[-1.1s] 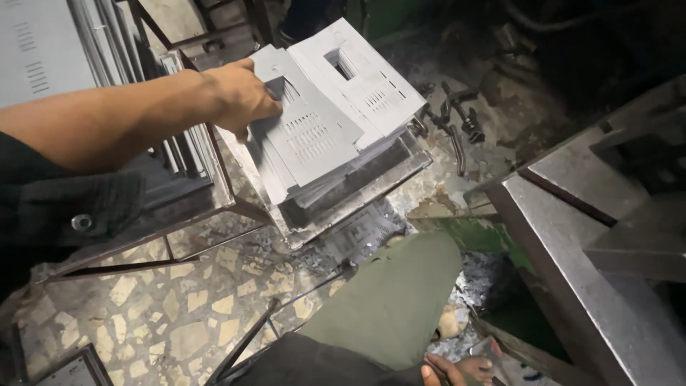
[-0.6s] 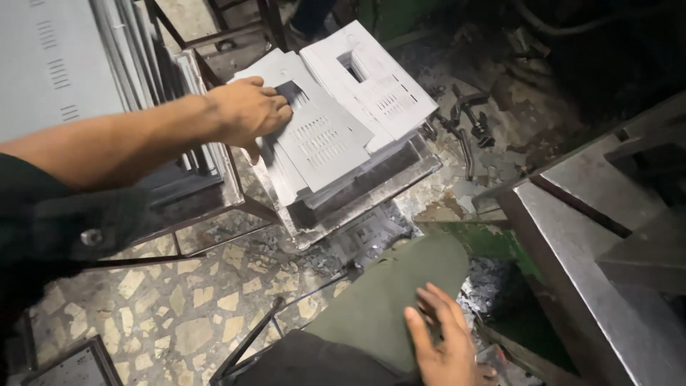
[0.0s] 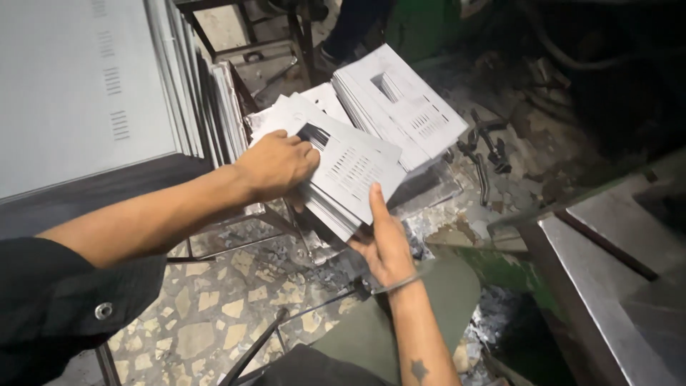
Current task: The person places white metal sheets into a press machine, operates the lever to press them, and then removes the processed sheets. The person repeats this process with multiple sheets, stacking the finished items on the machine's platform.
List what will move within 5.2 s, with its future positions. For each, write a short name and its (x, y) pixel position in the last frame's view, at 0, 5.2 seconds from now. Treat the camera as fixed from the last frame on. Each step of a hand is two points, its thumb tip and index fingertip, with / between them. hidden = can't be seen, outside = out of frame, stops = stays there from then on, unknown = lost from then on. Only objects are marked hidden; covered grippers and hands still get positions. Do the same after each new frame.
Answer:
bunch of white metal sheets: (332, 163) (575, 193)
bunch of white metal sheets: (402, 104) (346, 106)
left hand: (300, 210)/(302, 165) (333, 91)/(371, 80)
right hand: (376, 191)/(354, 196) outside

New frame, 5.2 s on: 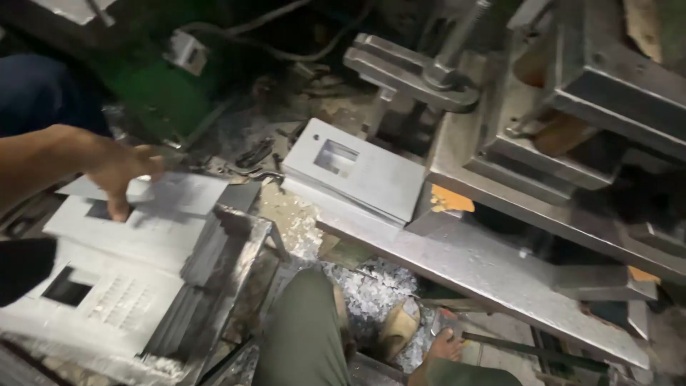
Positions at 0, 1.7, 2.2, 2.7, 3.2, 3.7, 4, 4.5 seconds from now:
bunch of white metal sheets: (145, 220) (154, 218) (157, 227) (171, 233) (167, 217) (202, 216) (308, 185) (360, 174)
left hand: (118, 218)/(158, 177) (136, 196)/(172, 184) (133, 198)/(164, 182) (153, 211)/(165, 194) (147, 199)/(172, 181) (190, 199)/(204, 181) (290, 168)/(302, 150) (338, 156)/(356, 142)

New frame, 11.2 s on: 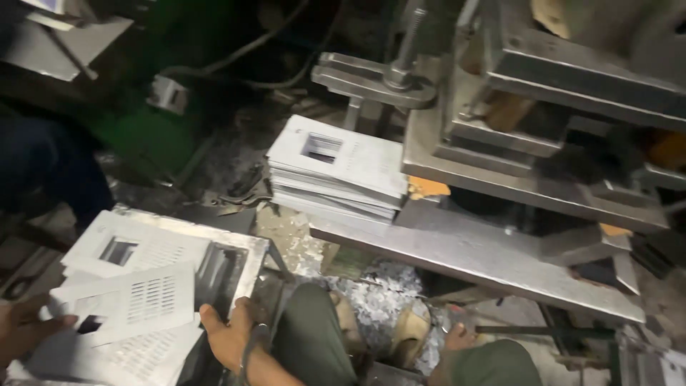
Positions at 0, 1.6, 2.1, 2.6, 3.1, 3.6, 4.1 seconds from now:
bunch of white metal sheets: (123, 320) (149, 343) (256, 180) (324, 151) (324, 142) (325, 136) (344, 151)
white slotted metal sheet: hidden hidden hidden (312, 153) (308, 138) (304, 131) (308, 128)
left hand: (58, 325)/(42, 319) (165, 315)/(175, 285) (200, 184)/(203, 205) (264, 145)/(256, 161) (265, 129)/(259, 144) (233, 145)/(230, 143) (246, 150)/(249, 155)
right hand: (204, 309)/(236, 305) (208, 331)/(212, 317) (348, 187)/(338, 183) (385, 252)/(359, 251) (349, 159)/(330, 151) (403, 250)/(377, 248) (442, 301)/(423, 300)

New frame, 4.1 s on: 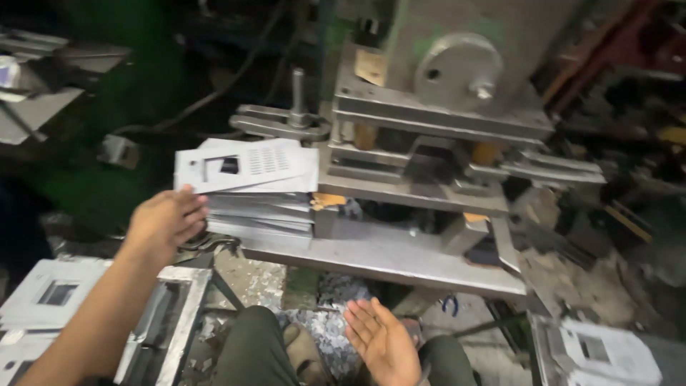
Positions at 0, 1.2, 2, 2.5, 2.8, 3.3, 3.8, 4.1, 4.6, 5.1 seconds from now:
white slotted metal sheet: (241, 166) (408, 212) hidden hidden hidden hidden (400, 209) (385, 264) (392, 256) (392, 256)
white slotted metal sheet: hidden (251, 169) (251, 169) (251, 169) (251, 169) (245, 179) (225, 194) (222, 213) (413, 195) hidden
left hand: (185, 190)/(190, 194) (348, 216)/(356, 222) (285, 223)/(273, 171) (282, 225)/(272, 174) (282, 219)/(272, 175) (269, 197)/(245, 178) (149, 209)/(148, 208) (147, 227)/(156, 228) (344, 194)/(355, 197) (286, 236)/(293, 239)
right hand: (377, 304)/(362, 306) (412, 237)/(399, 239) (429, 177)/(426, 171) (419, 181)/(416, 175) (415, 181)/(412, 177) (420, 183)/(416, 182) (414, 235)/(405, 239) (396, 288)/(391, 290) (414, 224)/(400, 218) (426, 176)/(415, 178)

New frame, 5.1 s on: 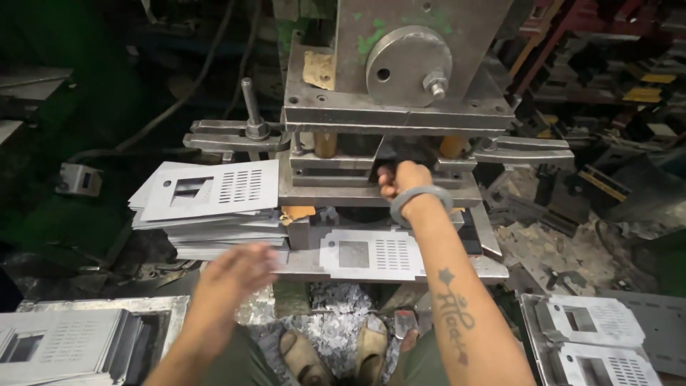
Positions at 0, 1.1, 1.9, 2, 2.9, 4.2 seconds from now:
white slotted metal sheet: (212, 190) (208, 187) (270, 221) (351, 213) hidden hidden
white slotted metal sheet: hidden hidden (201, 189) (201, 189) (201, 189) (178, 209)
left hand: (257, 249)/(267, 250) (149, 209)/(136, 219) (190, 256)/(200, 256) (274, 236)/(284, 233) (216, 256)/(229, 255) (100, 254)/(116, 250)
right hand: (396, 166)/(385, 168) (393, 168)/(384, 160) (388, 286)/(373, 295) (384, 271)/(370, 271) (394, 168)/(389, 164) (391, 167)/(388, 164)

